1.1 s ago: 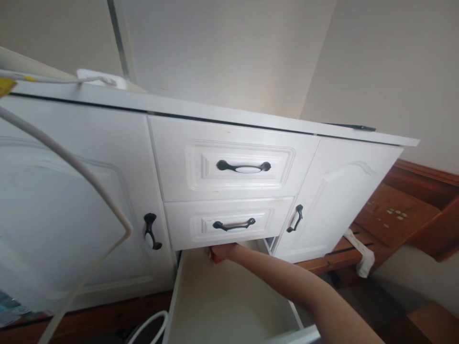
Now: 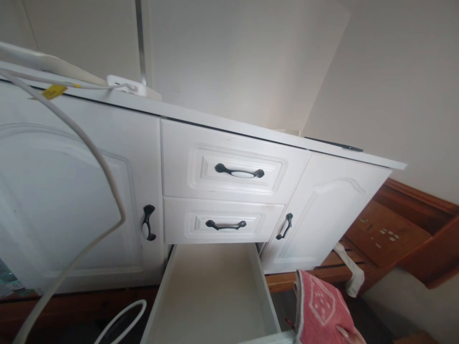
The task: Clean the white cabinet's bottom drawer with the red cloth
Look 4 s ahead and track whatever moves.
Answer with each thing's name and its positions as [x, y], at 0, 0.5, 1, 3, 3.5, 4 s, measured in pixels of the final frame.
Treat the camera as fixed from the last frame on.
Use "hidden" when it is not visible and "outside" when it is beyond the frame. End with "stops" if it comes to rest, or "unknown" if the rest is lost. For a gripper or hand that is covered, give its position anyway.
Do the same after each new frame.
white drawer with black handle: [214, 304] [214, 304] [216, 268] [215, 263] stops
red cloth: hidden hidden [304, 321] hidden [257, 330] [261, 330]

